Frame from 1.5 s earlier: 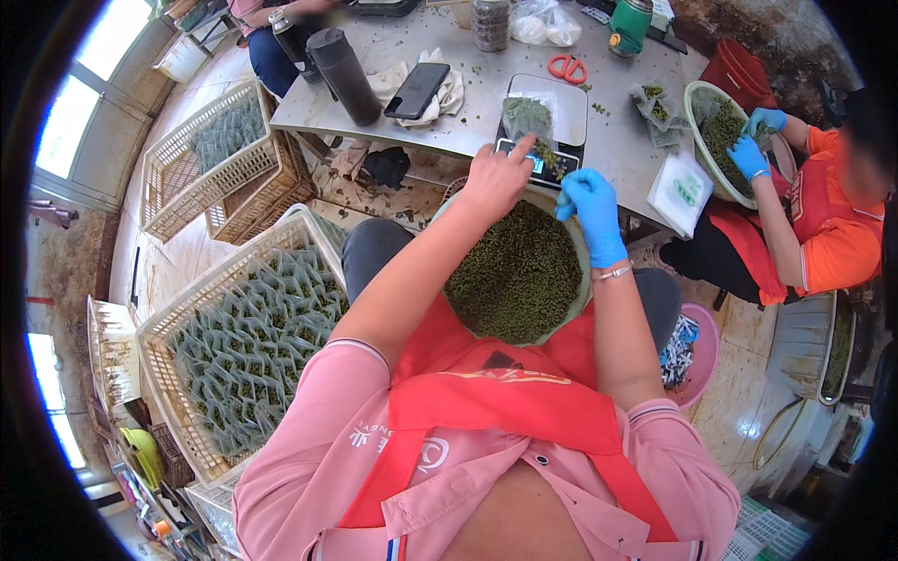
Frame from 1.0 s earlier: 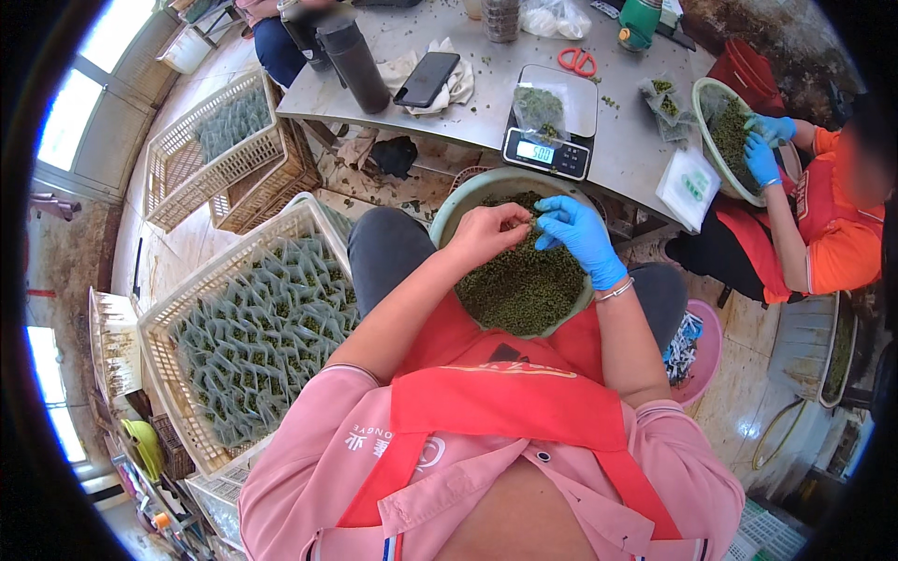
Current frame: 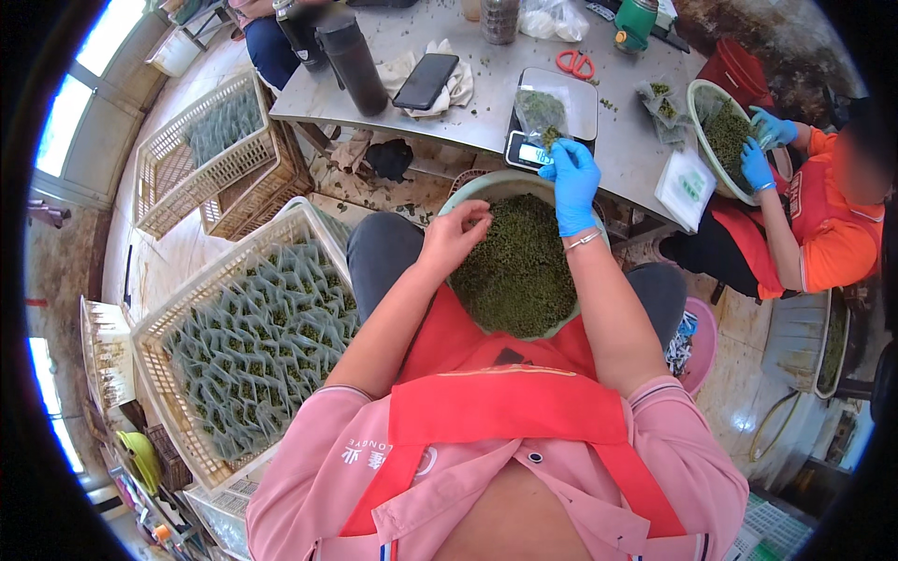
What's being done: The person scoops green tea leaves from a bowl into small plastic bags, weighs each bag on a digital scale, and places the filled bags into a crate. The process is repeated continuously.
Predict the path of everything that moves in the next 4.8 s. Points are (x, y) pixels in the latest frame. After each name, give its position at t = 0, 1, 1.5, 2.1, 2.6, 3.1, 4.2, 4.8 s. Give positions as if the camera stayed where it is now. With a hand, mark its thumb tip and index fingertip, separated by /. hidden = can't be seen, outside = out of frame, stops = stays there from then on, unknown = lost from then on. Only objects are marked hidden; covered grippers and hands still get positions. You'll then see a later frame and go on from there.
small clear bag of greens: (540, 112) (540, 112) (540, 112) (535, 105) (480, 149) (486, 145) (322, 187) (168, 380)
left hand: (486, 223)/(484, 207) (488, 226)/(487, 212) (456, 163)/(454, 155) (482, 171)/(475, 158) (486, 169)/(472, 139) (478, 167)/(469, 139) (302, 197)/(302, 185) (169, 373)/(172, 375)
right hand: (556, 148)/(554, 145) (550, 191)/(553, 188) (560, 197)/(559, 194) (545, 145)/(545, 127) (494, 162)/(487, 155) (506, 163)/(492, 147) (563, 162)/(556, 143) (512, 248)/(503, 238)

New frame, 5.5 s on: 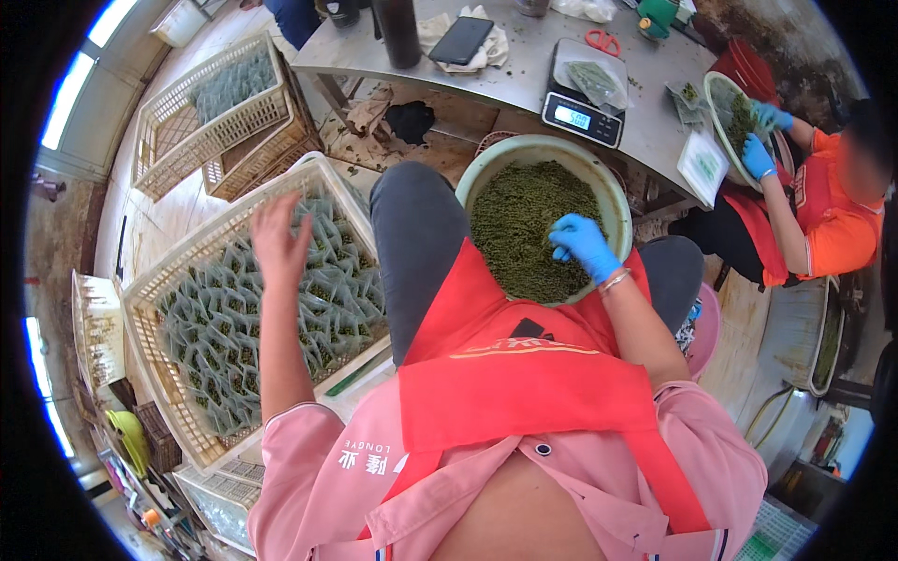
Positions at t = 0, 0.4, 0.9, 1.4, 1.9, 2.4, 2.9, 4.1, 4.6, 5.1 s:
small clear bag of greens: (596, 84) (596, 84) (591, 81) (592, 82) (592, 82) (592, 82) (592, 81) (523, 103) (511, 90) (242, 172)
small clear bag of greens: (688, 101) (688, 101) (688, 101) (688, 101) (688, 101) (688, 101) (688, 101) (688, 101) (679, 78) (593, 79)
green sprig: (550, 241) (603, 126) hidden hidden hidden hidden hidden hidden hidden hidden
left hand: (303, 217)/(295, 196) (488, 183)/(495, 169) (564, 183)/(569, 168) (496, 116)/(496, 111) (500, 128)/(499, 123) (507, 132)/(507, 125) (515, 130)/(513, 121) (521, 121)/(504, 92) (511, 102)/(487, 93) (231, 190)/(244, 191)
right hand: (553, 235)/(554, 232) (616, 120)/(614, 118) (597, 124)/(594, 100) (605, 152)/(610, 135) (608, 146)/(612, 145) (617, 152)/(614, 138) (601, 123)/(599, 107) (577, 111)/(566, 96) (691, 77)/(683, 75) (623, 130)/(613, 115)

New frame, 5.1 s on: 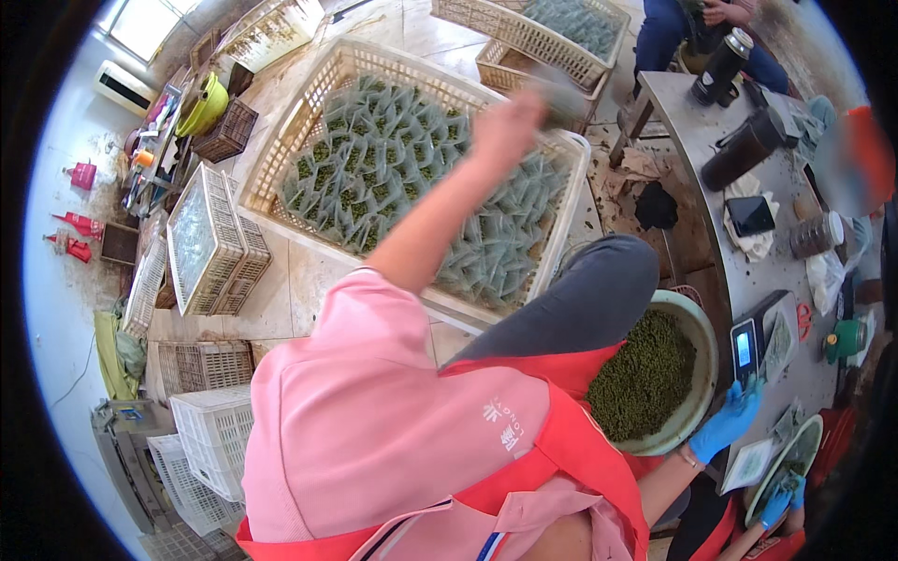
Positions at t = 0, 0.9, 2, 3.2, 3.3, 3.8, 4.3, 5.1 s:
small clear bag of greens: (779, 346) (779, 346) (779, 346) (738, 300) (737, 307) (740, 296) (741, 287) (638, 168)
small clear bag of greens: hidden (791, 428) (791, 428) (791, 428) (791, 428) (794, 422) (797, 418) (776, 338)
left hand: (540, 101)/(539, 110) (365, 67)/(343, 56) (714, 287)/(724, 279) (712, 306)/(728, 282) (707, 303)/(729, 283) (721, 306)/(725, 268) (725, 301)/(721, 267) (622, 159)/(614, 155)
right hand: (751, 394)/(756, 377) (600, 390)/(608, 391) (730, 393)/(741, 383) (725, 321)/(728, 314) (720, 314)/(722, 307) (788, 410)/(798, 406) (798, 407)/(810, 416) (771, 397)/(783, 390)

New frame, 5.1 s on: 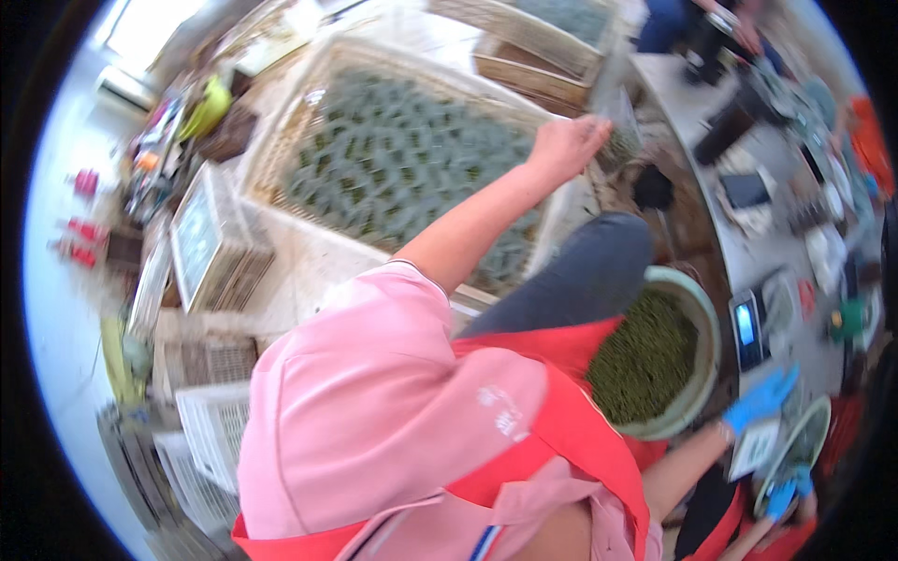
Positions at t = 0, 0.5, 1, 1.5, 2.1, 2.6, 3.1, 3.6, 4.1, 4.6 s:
small clear bag of greens: (616, 137) (297, 100) hidden hidden hidden hidden hidden hidden hidden hidden
green sprig: hidden hidden hidden hidden hidden hidden hidden hidden (735, 350) (690, 357)
left hand: (602, 132)/(595, 131) (302, 101)/(296, 100) (330, 97)/(317, 95) (572, 172)/(583, 152) (670, 310)/(681, 305) (690, 344)/(701, 339) (694, 350)/(710, 344) (728, 322)/(761, 319) (726, 323)/(755, 318) (687, 361)/(685, 356)
right hand: (780, 364)/(791, 356) (712, 349)/(715, 337) (633, 362)/(640, 361) (623, 372)/(630, 375) (747, 327)/(760, 310) (745, 321)/(768, 315) (761, 312)/(765, 312) (752, 328)/(750, 330) (733, 364)/(733, 360) (706, 358)/(707, 356)

